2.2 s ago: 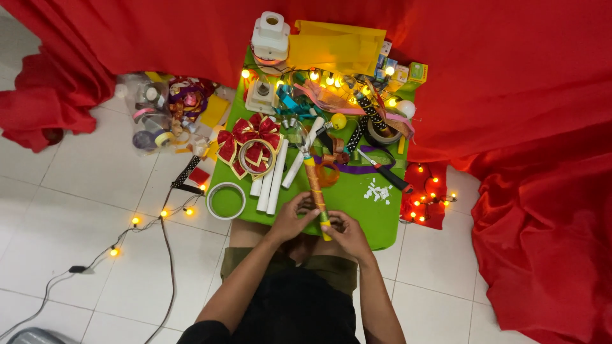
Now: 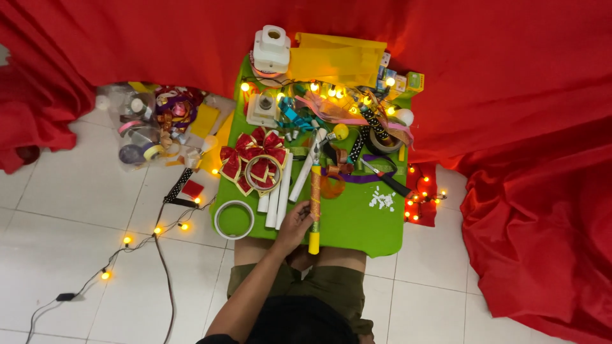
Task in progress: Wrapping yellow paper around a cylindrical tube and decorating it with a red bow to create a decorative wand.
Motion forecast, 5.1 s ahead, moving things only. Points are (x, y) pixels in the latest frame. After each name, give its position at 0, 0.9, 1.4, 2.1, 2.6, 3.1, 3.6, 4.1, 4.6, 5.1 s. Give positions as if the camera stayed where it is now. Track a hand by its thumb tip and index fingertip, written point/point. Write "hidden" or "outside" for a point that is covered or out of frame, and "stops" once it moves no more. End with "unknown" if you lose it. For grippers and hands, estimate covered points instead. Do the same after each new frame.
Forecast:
yellow and orange wrapped tube wand: (316, 205) (315, 204) (314, 205) (313, 201) (313, 199) (312, 198) (314, 197) (315, 198) (327, 193) (340, 182)
left hand: (314, 214)/(316, 204) (312, 214)/(315, 203) (312, 214)/(314, 204) (311, 214)/(312, 199) (312, 211)/(313, 198) (311, 212)/(312, 198) (312, 209)/(314, 195) (314, 216)/(314, 199) (324, 216)/(319, 192) (269, 187)/(268, 177)

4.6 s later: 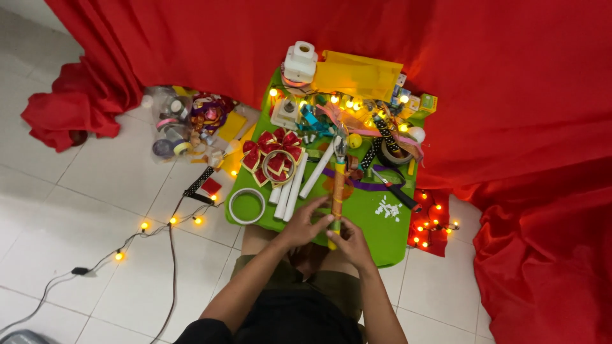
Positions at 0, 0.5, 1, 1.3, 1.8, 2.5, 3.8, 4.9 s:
yellow and orange wrapped tube wand: (338, 199) (354, 194) (356, 195) (357, 194) (355, 192) (354, 191) (346, 188) (332, 191)
yellow tape roll: (278, 166) (281, 165) (306, 192) stops
red bow with gold trim: hidden hidden (286, 147) (286, 147) (286, 147) (286, 143) (282, 201) (300, 215)
left hand: (332, 216)/(330, 194) (284, 186)/(285, 177) (296, 208)/(305, 207) (298, 209)/(306, 206) (285, 162)/(284, 147) (285, 153)/(283, 143) (272, 195)/(281, 181) (301, 225)/(297, 221)
right hand: (329, 234)/(330, 219) (335, 225)/(343, 213) (338, 225)/(346, 214) (338, 225)/(346, 214) (337, 224)/(345, 213) (336, 225)/(343, 213) (331, 223)/(339, 212) (329, 224)/(343, 209)

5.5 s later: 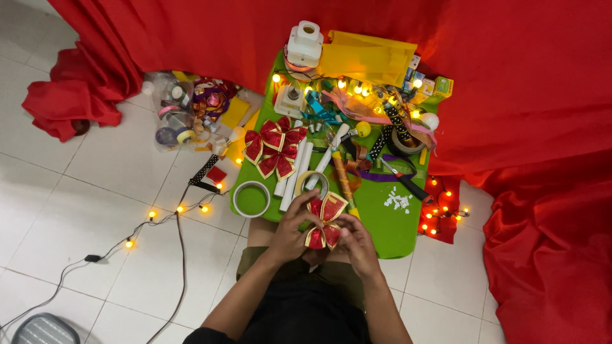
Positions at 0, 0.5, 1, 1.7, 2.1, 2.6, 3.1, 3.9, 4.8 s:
yellow tape roll: (312, 186) (312, 186) (312, 186) (312, 186) (312, 186) (312, 186) (325, 198) (345, 228) (346, 229)
red bow with gold trim: (324, 222) (332, 216) (336, 218) (373, 209) (380, 209) stops
left hand: (321, 223)/(321, 229) (311, 213)/(322, 217) (326, 224)/(329, 221) (308, 205)/(313, 194) (280, 185)/(282, 179) (294, 208)/(293, 197) (317, 213)/(317, 209) (329, 227)/(328, 212) (329, 225)/(327, 220)
right hand: (344, 229)/(339, 215) (341, 228)/(346, 216) (337, 229)/(341, 220) (376, 225)/(379, 218) (389, 235)/(393, 227) (389, 232)/(393, 226) (371, 239)/(376, 232) (348, 248)/(357, 234) (335, 247)/(346, 236)

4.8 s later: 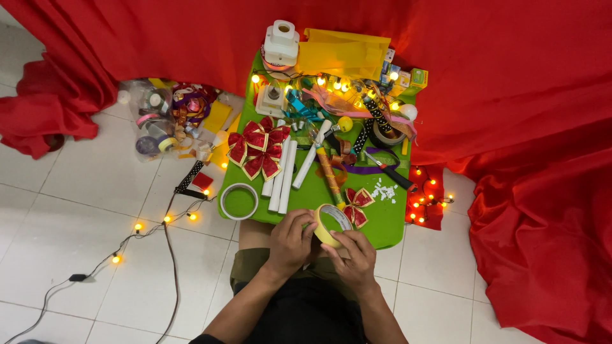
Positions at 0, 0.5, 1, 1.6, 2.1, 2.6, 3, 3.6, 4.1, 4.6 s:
yellow tape roll: (333, 226) (333, 227) (330, 241) (310, 223) (310, 203) (335, 214) (341, 206) stops
black and red utility knife: (390, 172) (390, 172) (390, 172) (391, 172) (409, 170) (371, 209) (381, 209) stops
left hand: (315, 223)/(312, 219) (311, 220)/(316, 220) (316, 253)/(324, 235) (306, 241)/(310, 218) (308, 221)/(309, 207) (328, 238)/(332, 227) (331, 231)/(322, 229) (332, 228)/(328, 233) stops
right hand: (323, 244)/(333, 232) (329, 245)/(340, 230) (341, 247)/(339, 231) (394, 182)/(395, 170) (410, 189)/(413, 171) (353, 218)/(348, 207) (352, 217)/(357, 207) stops

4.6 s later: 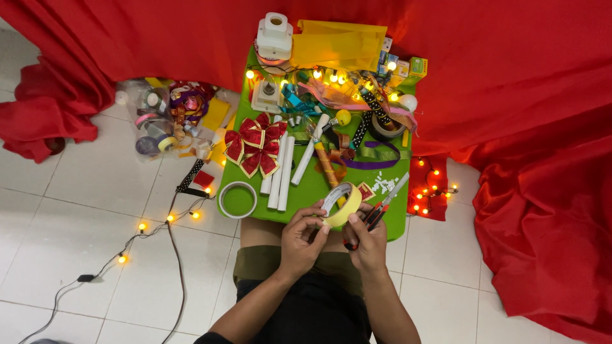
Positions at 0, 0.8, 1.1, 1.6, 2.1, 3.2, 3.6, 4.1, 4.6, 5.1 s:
yellow tape roll: (341, 204) (344, 205) (342, 206) (341, 207) (333, 205) (308, 193) (306, 196) stops
black and red utility knife: (379, 209) (381, 209) (378, 208) (376, 207) (374, 207) (337, 228) stops
left hand: (331, 226)/(327, 228) (333, 228)/(331, 225) (330, 224)/(328, 225) (329, 227)/(328, 227) (327, 226)/(327, 207) (297, 217)/(306, 202) (307, 222)/(307, 210) (309, 223)/(307, 212) stops
right hand: (351, 216)/(356, 205) (357, 215)/(359, 203) (354, 214)/(356, 203) (357, 213)/(356, 203) (359, 212)/(355, 200) (340, 240)/(340, 220) (340, 240)/(339, 220) (339, 240)/(337, 221) (339, 239)/(337, 219) (340, 235)/(339, 219)

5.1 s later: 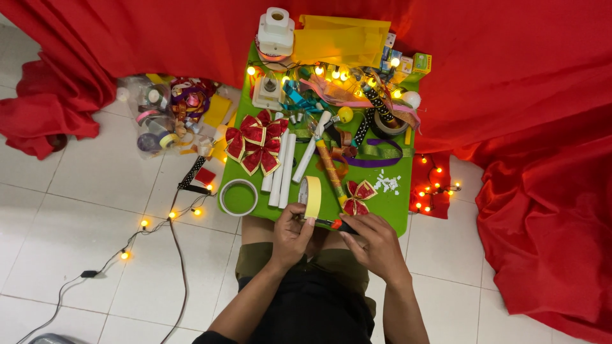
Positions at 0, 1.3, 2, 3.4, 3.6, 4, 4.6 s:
yellow tape roll: (310, 197) (290, 187) (306, 196) (312, 201) stops
black and red utility knife: (339, 226) (384, 209) (390, 152) stops
small piece of yellow tape: hidden hidden hidden hidden hidden (325, 222) (338, 226)
left hand: (313, 219)/(311, 214) (287, 205)/(292, 192) (297, 212)/(306, 197) (333, 232)/(323, 205) (326, 221)/(320, 203) (326, 220)/(321, 207) (335, 234)/(328, 216)
right hand: (342, 233)/(341, 218) (381, 217)/(387, 204) (396, 161)/(398, 151) (359, 216)/(360, 203) (347, 225)/(344, 216) (335, 227)/(332, 219) (342, 225)/(340, 226)

